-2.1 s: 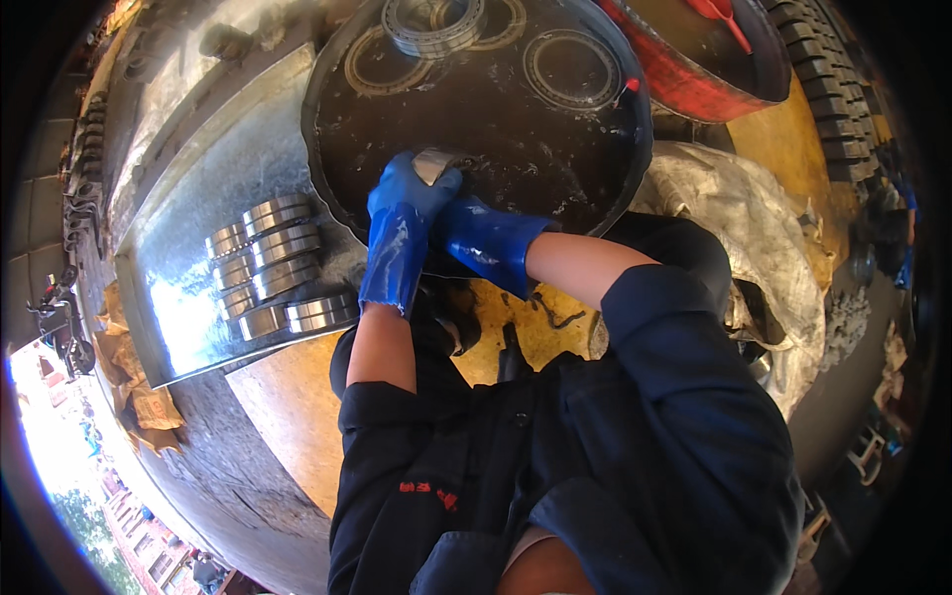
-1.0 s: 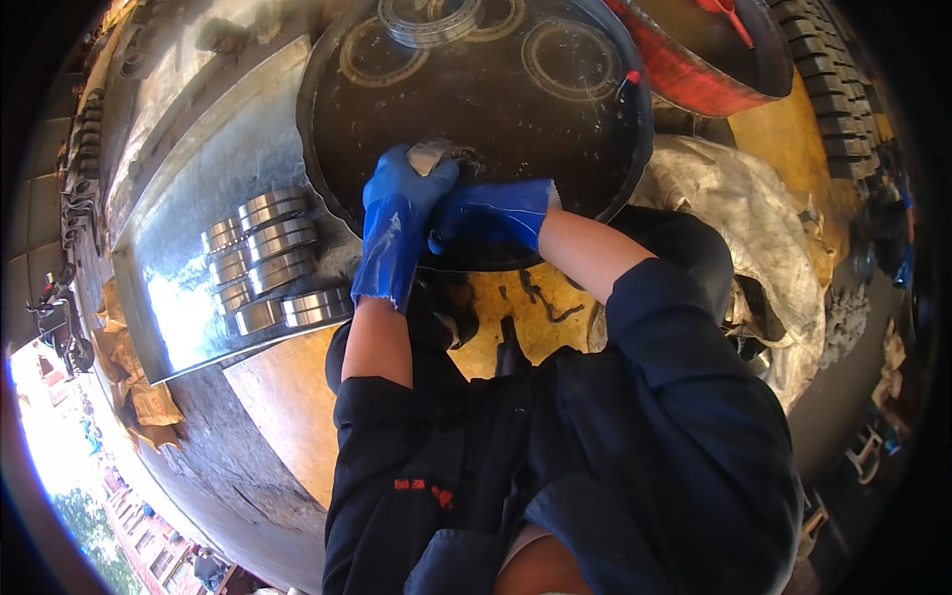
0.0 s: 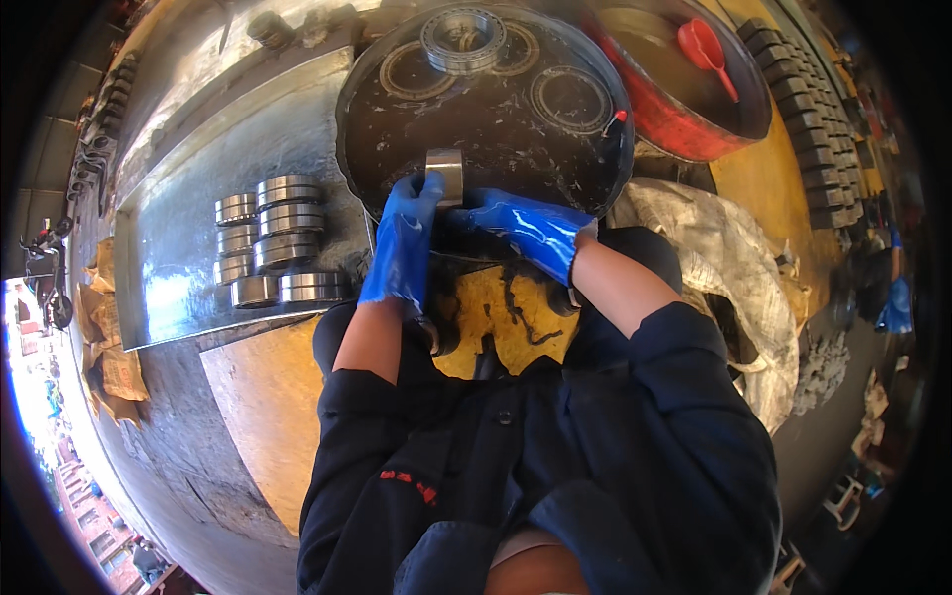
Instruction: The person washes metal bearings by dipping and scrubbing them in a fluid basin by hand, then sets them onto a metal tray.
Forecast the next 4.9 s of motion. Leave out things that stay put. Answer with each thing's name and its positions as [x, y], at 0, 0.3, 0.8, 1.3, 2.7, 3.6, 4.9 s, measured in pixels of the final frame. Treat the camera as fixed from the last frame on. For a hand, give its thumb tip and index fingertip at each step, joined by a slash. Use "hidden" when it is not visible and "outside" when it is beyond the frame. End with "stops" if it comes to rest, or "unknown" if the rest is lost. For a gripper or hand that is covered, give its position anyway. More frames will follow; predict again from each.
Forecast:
shiny steel roller bearing: [445, 181] [443, 194] [446, 185] [443, 196] [434, 200] [430, 200] [437, 170]
left hand: [442, 175]/[430, 176] [439, 166]/[433, 157] [446, 195]/[449, 198] [439, 182]/[437, 155] [421, 185]/[430, 164] [417, 184]/[420, 162] [412, 159]/[437, 176]
right hand: [451, 223]/[440, 204] [437, 151]/[426, 152] [447, 221]/[445, 213] [447, 146]/[431, 156] [458, 248]/[451, 228] [458, 248]/[448, 230] [435, 191]/[434, 191]

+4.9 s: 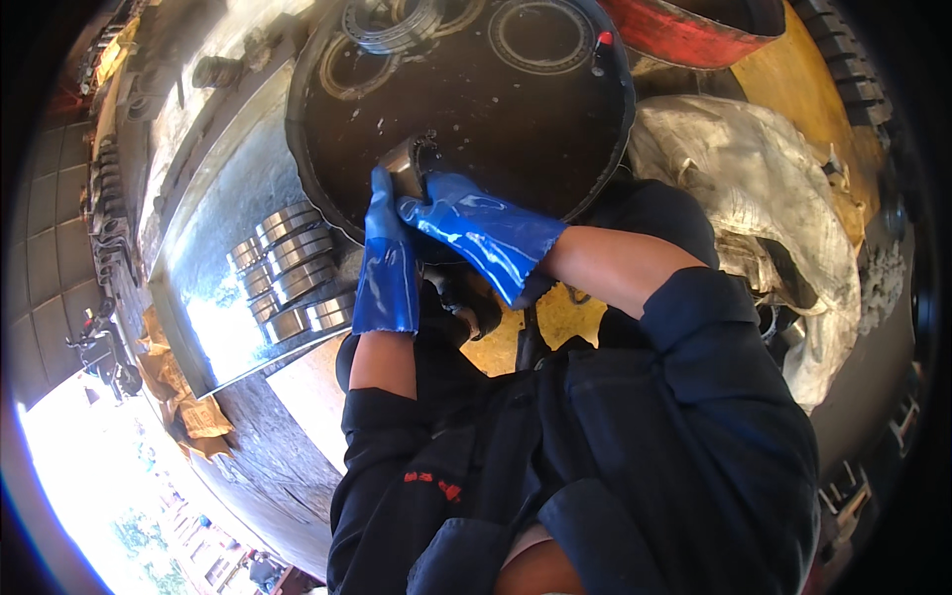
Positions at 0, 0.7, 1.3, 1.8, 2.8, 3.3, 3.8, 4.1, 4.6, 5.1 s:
shiny steel roller bearing: [406, 171] [435, 144] [454, 177] [456, 183] [473, 160] [467, 165] [468, 166] [472, 159] [468, 163] [465, 168]
left hand: [377, 167]/[414, 169] [352, 151]/[394, 136] [388, 179]/[434, 166] [418, 167]/[463, 150] [435, 143]/[482, 131] [423, 152]/[467, 136] [428, 147]/[469, 138] [429, 143]/[468, 135] [429, 142]/[467, 134] [423, 151]/[466, 142]
right hand: [403, 205]/[409, 197] [420, 213]/[443, 215] [439, 218]/[463, 222] [430, 229]/[461, 202] [456, 200]/[485, 182] [451, 201]/[482, 184] [445, 204]/[475, 186] [456, 195]/[485, 175] [450, 200]/[479, 188] [449, 200]/[484, 189]

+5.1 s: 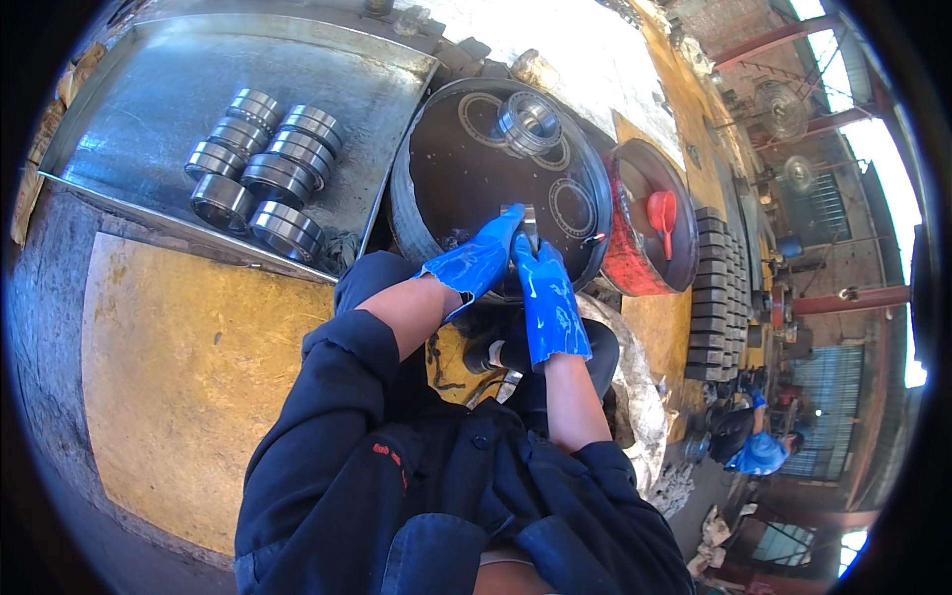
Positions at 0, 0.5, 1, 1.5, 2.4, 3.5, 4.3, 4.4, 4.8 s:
shiny steel roller bearing: [527, 229] [529, 229] [527, 228] [529, 229] [525, 231] [380, 106] [331, 231] [328, 230] [306, 223]
left hand: [518, 201]/[525, 219] [520, 201]/[529, 218] [520, 201]/[530, 219] [522, 203]/[532, 221] [519, 204]/[530, 223] [396, 111]/[398, 106] [310, 209]/[324, 198] [313, 207]/[325, 197] [301, 210]/[313, 199]
right hand: [518, 234]/[522, 248] [521, 234]/[526, 248] [519, 234]/[523, 246] [522, 234]/[526, 248] [516, 236]/[519, 248] [440, 119]/[432, 145] [310, 207]/[332, 202] [309, 204]/[331, 203] [299, 198]/[321, 214]

